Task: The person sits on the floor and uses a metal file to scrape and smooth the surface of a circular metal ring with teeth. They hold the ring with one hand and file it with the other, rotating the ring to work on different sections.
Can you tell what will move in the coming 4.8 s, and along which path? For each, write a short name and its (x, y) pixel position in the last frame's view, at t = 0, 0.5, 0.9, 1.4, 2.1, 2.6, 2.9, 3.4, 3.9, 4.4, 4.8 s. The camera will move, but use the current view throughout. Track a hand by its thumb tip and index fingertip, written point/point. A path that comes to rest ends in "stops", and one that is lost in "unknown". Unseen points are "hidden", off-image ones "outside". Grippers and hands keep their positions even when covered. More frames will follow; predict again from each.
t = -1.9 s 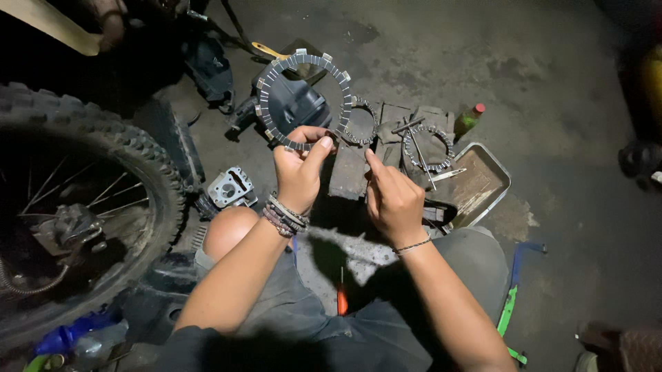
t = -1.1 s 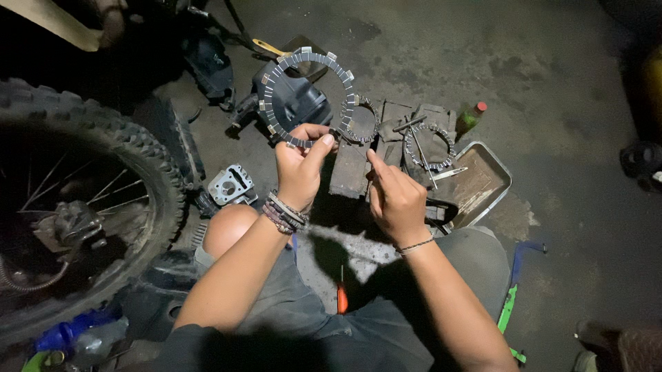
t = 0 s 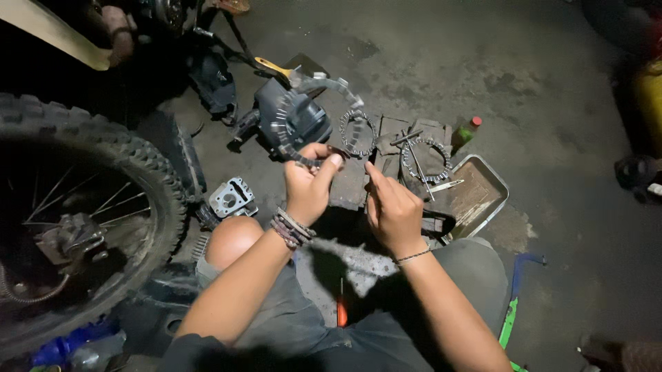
toothed metal clutch ring: (320, 122) (312, 121) (297, 112) (306, 115) (317, 120) (327, 125) (328, 123) (339, 130) (295, 108) (311, 115) (316, 118)
left hand: (338, 156)/(338, 156) (334, 156)/(335, 155) (321, 145)/(323, 141) (328, 150)/(329, 147) (337, 154)/(337, 154) (344, 159)/(343, 163) (345, 158)/(345, 160) (356, 163)/(354, 164) (319, 142)/(320, 138) (331, 151)/(331, 146) (336, 153)/(335, 152)

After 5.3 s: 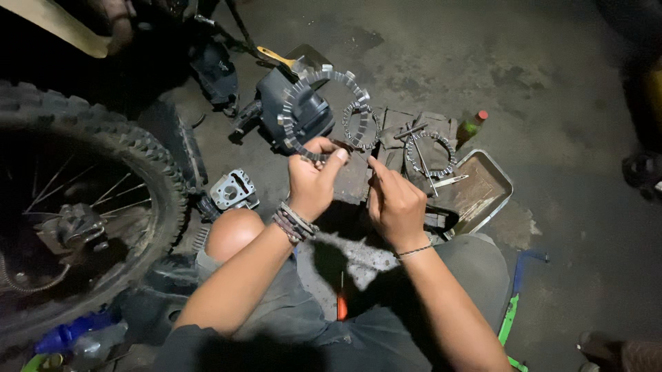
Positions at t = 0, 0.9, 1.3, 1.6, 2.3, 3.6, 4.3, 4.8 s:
toothed metal clutch ring: (325, 116) (337, 123) (311, 107) (276, 90) (304, 100) (339, 119) (276, 87) (278, 91)
left hand: (343, 151)/(344, 154) (355, 157)/(354, 159) (336, 144)/(336, 144) (303, 126)/(305, 123) (327, 137)/(329, 133) (354, 153)/(354, 156) (307, 123)/(310, 124) (307, 131)/(308, 126)

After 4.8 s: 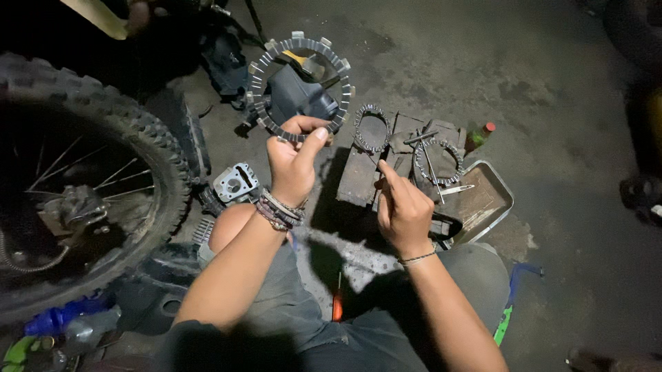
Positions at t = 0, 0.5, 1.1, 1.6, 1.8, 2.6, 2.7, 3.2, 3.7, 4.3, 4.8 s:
toothed metal clutch ring: (300, 89) (322, 100) (346, 112) (360, 118) (360, 119) (306, 91) (313, 94) (332, 104) (355, 118) (358, 120) (309, 96)
left hand: (326, 130)/(326, 125) (343, 140)/(344, 136) (358, 152)/(357, 154) (370, 157)/(368, 160) (371, 156)/(371, 159) (330, 129)/(331, 126) (337, 133)/(337, 128) (351, 144)/(351, 142) (367, 154)/(367, 157) (371, 158)/(370, 159) (332, 132)/(334, 130)
right hand: (385, 186)/(379, 164) (388, 185)/(379, 162) (387, 179)/(378, 157) (392, 178)/(385, 157) (389, 180)/(384, 158) (394, 184)/(385, 164) (392, 185)/(383, 164) (390, 183)/(384, 162) (391, 178)/(382, 158) (392, 176)/(387, 160) (398, 181)/(390, 169)

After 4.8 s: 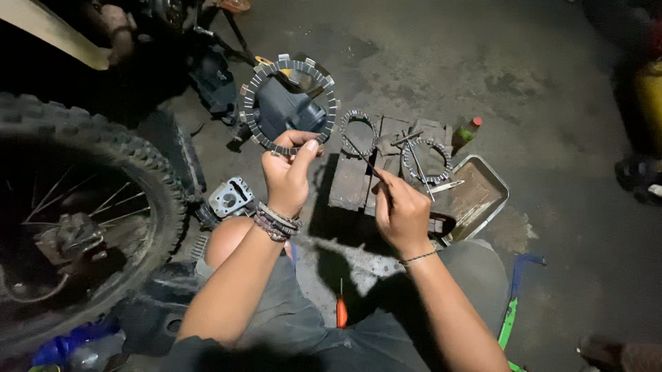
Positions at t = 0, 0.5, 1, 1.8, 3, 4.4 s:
toothed metal clutch ring: (290, 107) (309, 113) (314, 114) (342, 130) (309, 114) (269, 99)
left hand: (314, 141)/(317, 139) (333, 147)/(334, 145) (334, 150)/(334, 147) (356, 164)/(356, 166) (331, 149)/(331, 146) (296, 129)/(299, 125)

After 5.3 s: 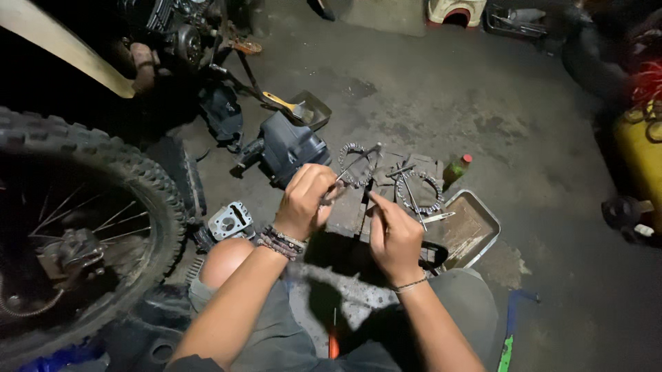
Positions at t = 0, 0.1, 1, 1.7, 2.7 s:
toothed metal clutch ring: (350, 177) (355, 180) (329, 150) (329, 148) (321, 145)
thin dark metal file: (368, 192) (373, 189) (388, 175) (363, 189) (362, 191)
right hand: (380, 209)/(369, 192) (381, 210)/(375, 191) (394, 199)/(383, 188) (373, 208)/(364, 190) (373, 211)/(364, 194)

